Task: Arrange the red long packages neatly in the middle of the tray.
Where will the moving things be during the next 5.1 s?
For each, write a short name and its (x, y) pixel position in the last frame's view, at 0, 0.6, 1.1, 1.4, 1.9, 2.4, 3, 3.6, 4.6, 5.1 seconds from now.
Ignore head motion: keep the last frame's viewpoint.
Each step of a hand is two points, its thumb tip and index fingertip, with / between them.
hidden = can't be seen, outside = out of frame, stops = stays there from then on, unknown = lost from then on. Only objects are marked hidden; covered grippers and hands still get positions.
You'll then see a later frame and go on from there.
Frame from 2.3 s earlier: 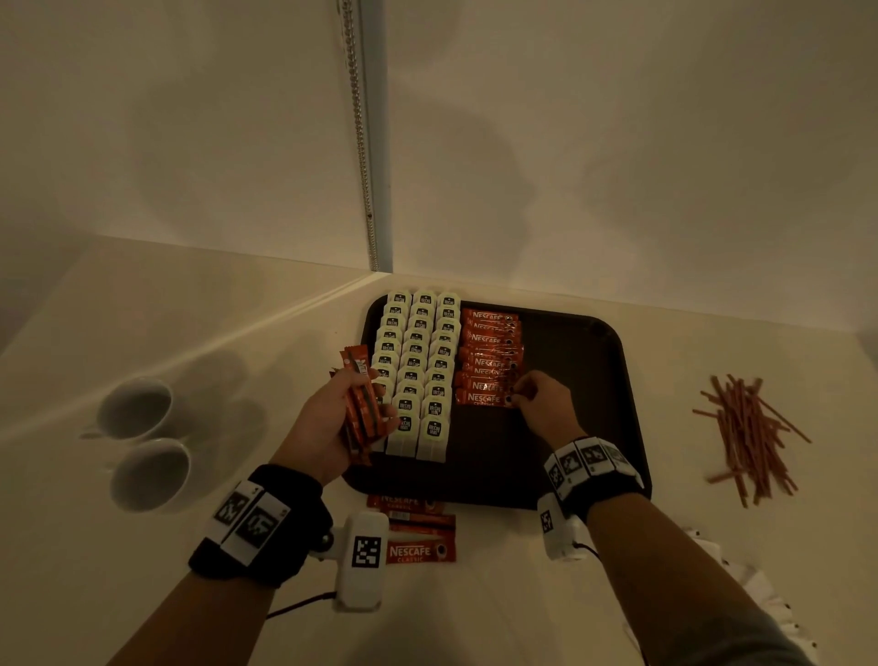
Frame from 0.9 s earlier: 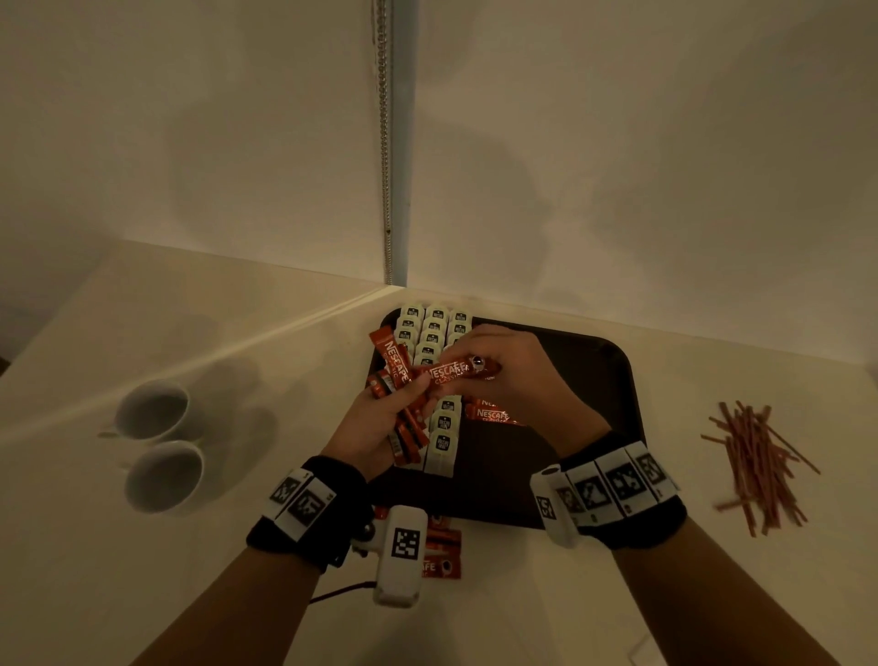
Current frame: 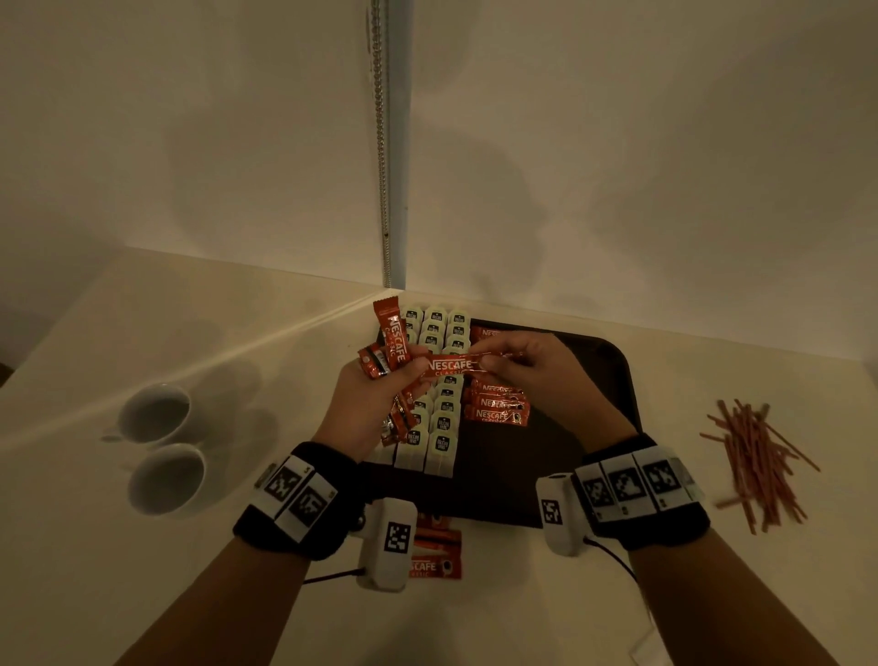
bunch of red Nescafe sachets: (392, 368) (365, 393) (369, 392) (389, 398) (420, 403) (394, 369) (397, 395) (387, 376) (387, 405) (418, 403)
red Nescafe sachet: (454, 364) (499, 431) (495, 424) (495, 426) (499, 428) (499, 428) (499, 428) (499, 428) hidden hidden
red Nescafe sachet: hidden hidden hidden hidden (447, 353) (438, 361) (454, 353) (456, 362) (497, 435) (496, 438)
left hand: (421, 362)/(425, 351) (390, 375)/(397, 375) (395, 375)/(402, 376) (420, 386)/(421, 390) (459, 388)/(457, 389) (428, 351)/(429, 355) (427, 369)/(432, 369) (408, 343)/(415, 353) (393, 399)/(410, 400) (431, 389)/(441, 384)
right hand: (488, 359)/(471, 351) (526, 435)/(523, 425) (520, 425)/(524, 414) (522, 420)/(527, 410) (457, 322)/(455, 329) (443, 363)/(443, 353) (490, 324)/(488, 322) (500, 357)/(496, 351) (527, 431)/(527, 422) (518, 410)/(524, 404)

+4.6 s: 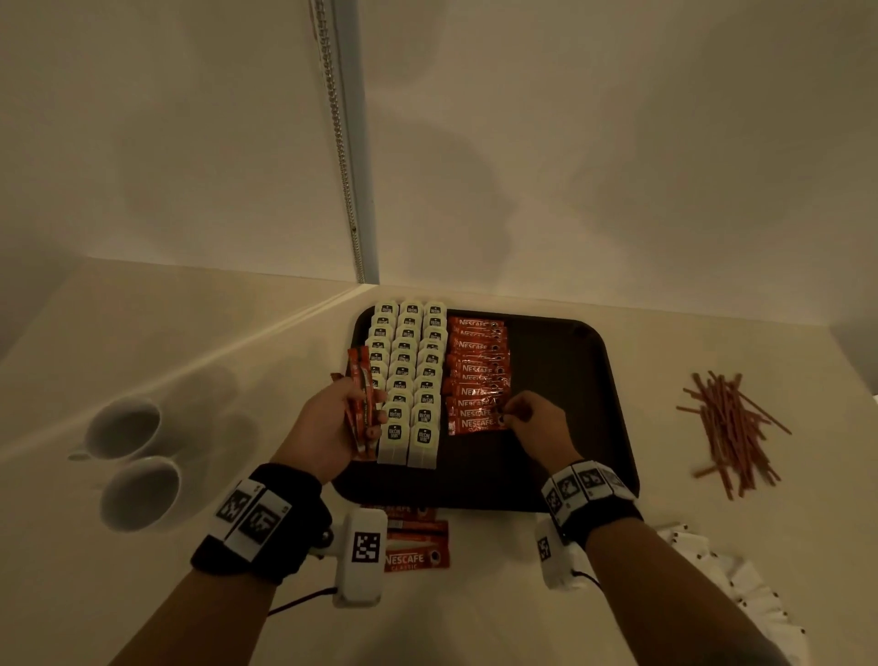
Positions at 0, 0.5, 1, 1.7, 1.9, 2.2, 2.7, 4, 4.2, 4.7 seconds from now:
bunch of red Nescafe sachets: (361, 401) (391, 397) (376, 385) (376, 384) (379, 385) (389, 387) (389, 383) (335, 400) (333, 402) (349, 410)
red Nescafe sachet: hidden hidden (414, 381) (441, 389) (428, 397) (458, 384) (452, 401) (478, 442) (474, 434) (473, 431)
left hand: (366, 395)/(383, 395) (404, 382)/(415, 376) (386, 349)/(403, 356) (412, 370)/(411, 360) (413, 365)/(415, 362) (434, 383)/(427, 374) (418, 377)/(421, 373) (356, 375)/(366, 384) (348, 374)/(362, 383) (361, 389)/(375, 387)
right hand: (507, 417)/(507, 408) (495, 397)/(501, 391) (451, 365)/(451, 365) (446, 383)/(444, 360) (443, 394)/(455, 388) (449, 369)/(442, 347) (454, 380)/(460, 356) (510, 436)/(506, 429) (507, 429)/(505, 422) (506, 429)/(510, 418)

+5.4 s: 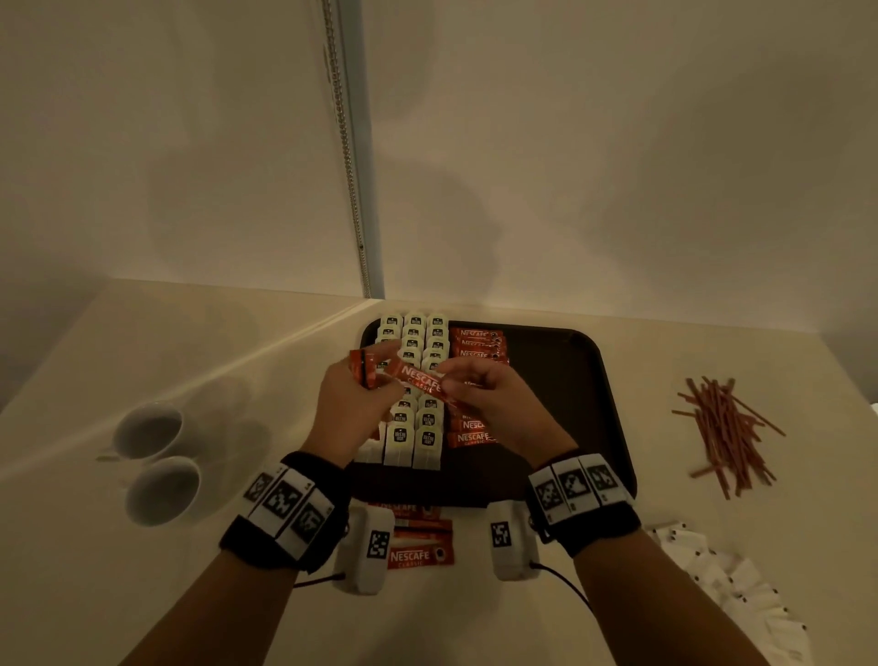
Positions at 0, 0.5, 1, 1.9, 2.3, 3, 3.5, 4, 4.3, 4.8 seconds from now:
bunch of red Nescafe sachets: (365, 373) (366, 367) (362, 375) (360, 409) hidden hidden hidden hidden hidden hidden
red Nescafe sachet: (423, 379) (422, 380) (422, 374) (443, 376) (482, 452) (472, 444) (474, 445) (473, 453) stops
red Nescafe sachet: hidden hidden hidden hidden (338, 415) (343, 409) (393, 402) (419, 393) (421, 382) (419, 378)
left hand: (399, 381)/(403, 343) (413, 364)/(408, 360) (405, 366)/(402, 361) (389, 363)/(398, 368) (345, 393)/(354, 394) (340, 410)/(353, 398) (377, 408)/(381, 393) (413, 399)/(423, 384) (409, 386)/(408, 367) (394, 378)/(396, 363)
right hand: (448, 384)/(437, 372) (435, 388)/(427, 374) (449, 367)/(442, 358) (484, 378)/(478, 372) (514, 444)/(508, 437) (504, 441)/(501, 431) (503, 441)/(504, 432) (444, 384)/(425, 382) (438, 383)/(429, 368) (454, 374)/(450, 362)

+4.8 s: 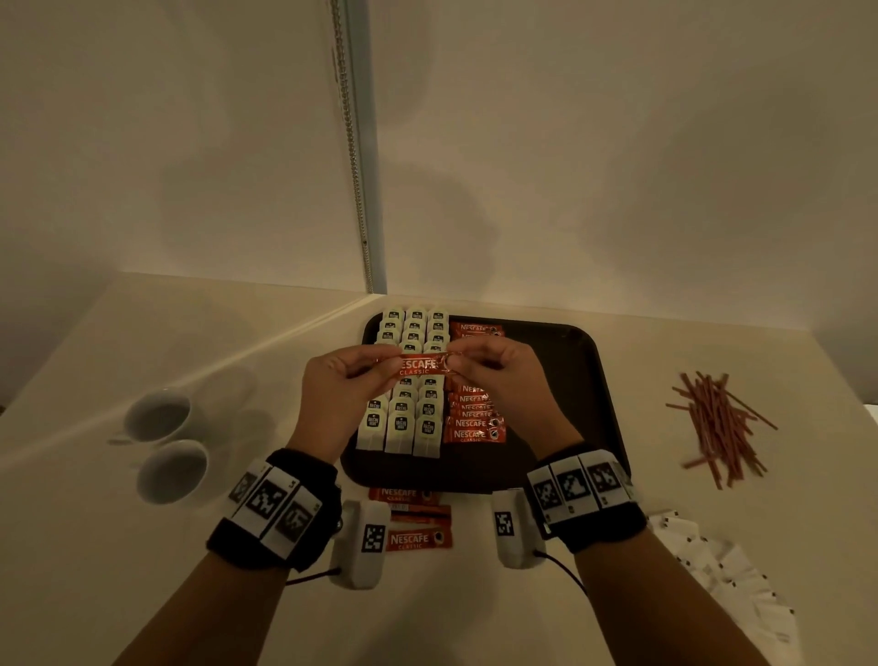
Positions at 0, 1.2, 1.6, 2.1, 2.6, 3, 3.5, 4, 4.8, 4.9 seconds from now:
three red Nescafe sachets: (416, 519) (416, 519) (416, 519) (391, 523) (393, 537) (382, 498) (361, 397) (365, 372) (391, 352) (395, 356)
red Nescafe sachet: (420, 364) (473, 438) (475, 439) (477, 447) stops
red Nescafe sachet: hidden hidden hidden hidden hidden hidden hidden (430, 359) (444, 355) (448, 365)
left hand: (396, 363)/(399, 349) (244, 595)/(258, 587) (236, 605)/(251, 597) (225, 622)/(243, 615) (214, 647)/(232, 640) (315, 553)/(325, 544) (370, 368)/(394, 359) (416, 364)/(410, 367) (428, 353)/(430, 346) (432, 361)/(435, 353)
right hand: (454, 360)/(450, 348) (503, 439)/(504, 430) (505, 439)/(506, 431) (398, 537)/(395, 488) (405, 548)/(401, 505) (392, 502)/(392, 491) (391, 408)/(406, 379) (464, 351)/(458, 331) (480, 354)/(468, 342) (481, 360)/(469, 350)

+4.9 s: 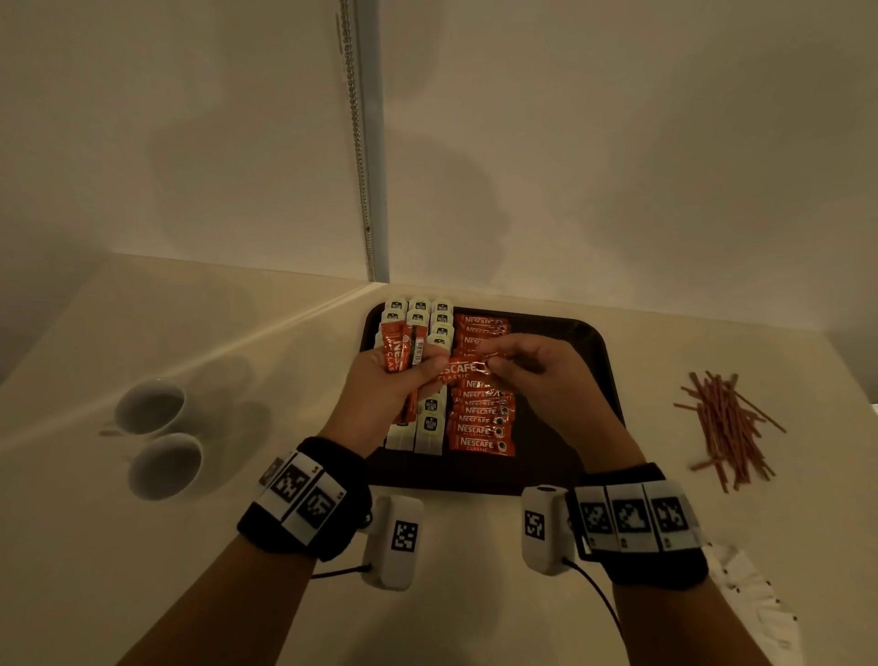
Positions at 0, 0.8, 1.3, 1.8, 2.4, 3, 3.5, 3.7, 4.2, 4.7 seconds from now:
three red Nescafe sachets: (402, 357) (356, 399) (359, 402) (408, 391) hidden hidden hidden hidden hidden hidden
red Nescafe sachet: (460, 369) (480, 450) (478, 446) (482, 453) (482, 453) (482, 453) (482, 453) (482, 453) hidden hidden
red Nescafe sachet: hidden hidden hidden hidden (447, 373) (445, 368) (454, 358) (454, 365) (479, 447) (476, 457)
red Nescafe sachet: hidden hidden hidden hidden (395, 375) (385, 370) (390, 361) (393, 364) (360, 393) (359, 394)
left hand: (439, 360)/(443, 352) (366, 380)/(367, 389) (365, 389)/(368, 396) (425, 400)/(410, 400) (428, 380)/(429, 374) (426, 368)/(430, 349) (436, 368)/(439, 344) (437, 372)/(440, 349) (368, 362)/(387, 348) (353, 379)/(364, 394)
right hand: (491, 360)/(479, 349) (507, 448)/(506, 440) (502, 446)/(503, 437) (482, 401)/(486, 398) (466, 362)/(466, 345) (465, 345)/(465, 338) (491, 345)/(481, 329) (494, 353)/(485, 341) (510, 449)/(507, 441) (501, 458)/(503, 449)

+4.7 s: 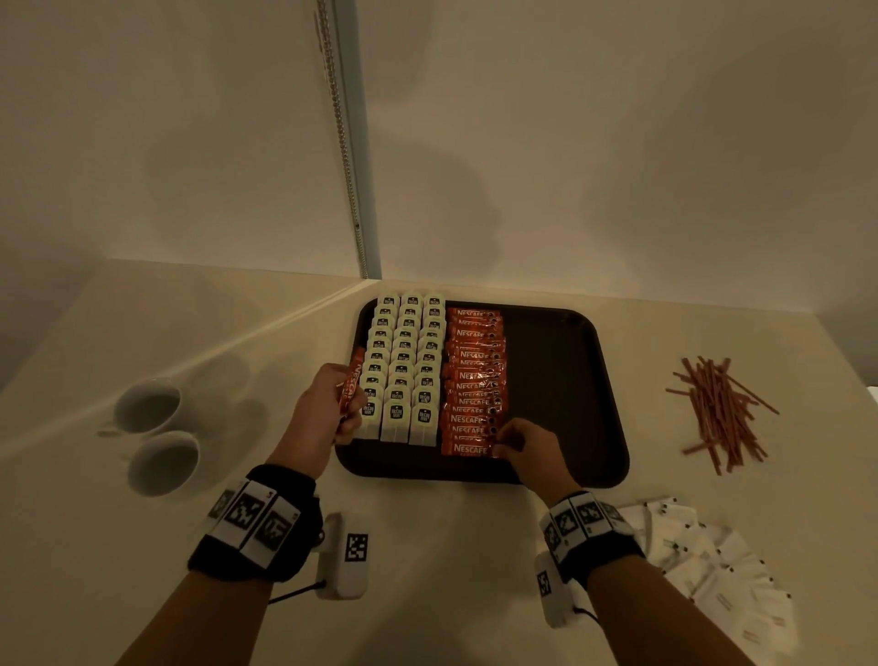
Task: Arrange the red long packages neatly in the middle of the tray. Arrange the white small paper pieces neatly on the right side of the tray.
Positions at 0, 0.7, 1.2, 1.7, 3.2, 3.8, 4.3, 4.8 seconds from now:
red Nescafe sachet: (351, 387) (424, 377) (420, 367) (432, 365) (472, 462) stops
left hand: (344, 373)/(354, 387) (412, 376)/(422, 359) (413, 357)/(399, 334) (410, 369)/(418, 348) (244, 572)/(259, 566) (221, 572)/(238, 566) unknown
right hand: (495, 448)/(496, 439) (450, 371)/(433, 365) (440, 381)/(440, 364) (455, 355)/(453, 346) (503, 458)/(499, 451) (510, 425)/(526, 406) unknown

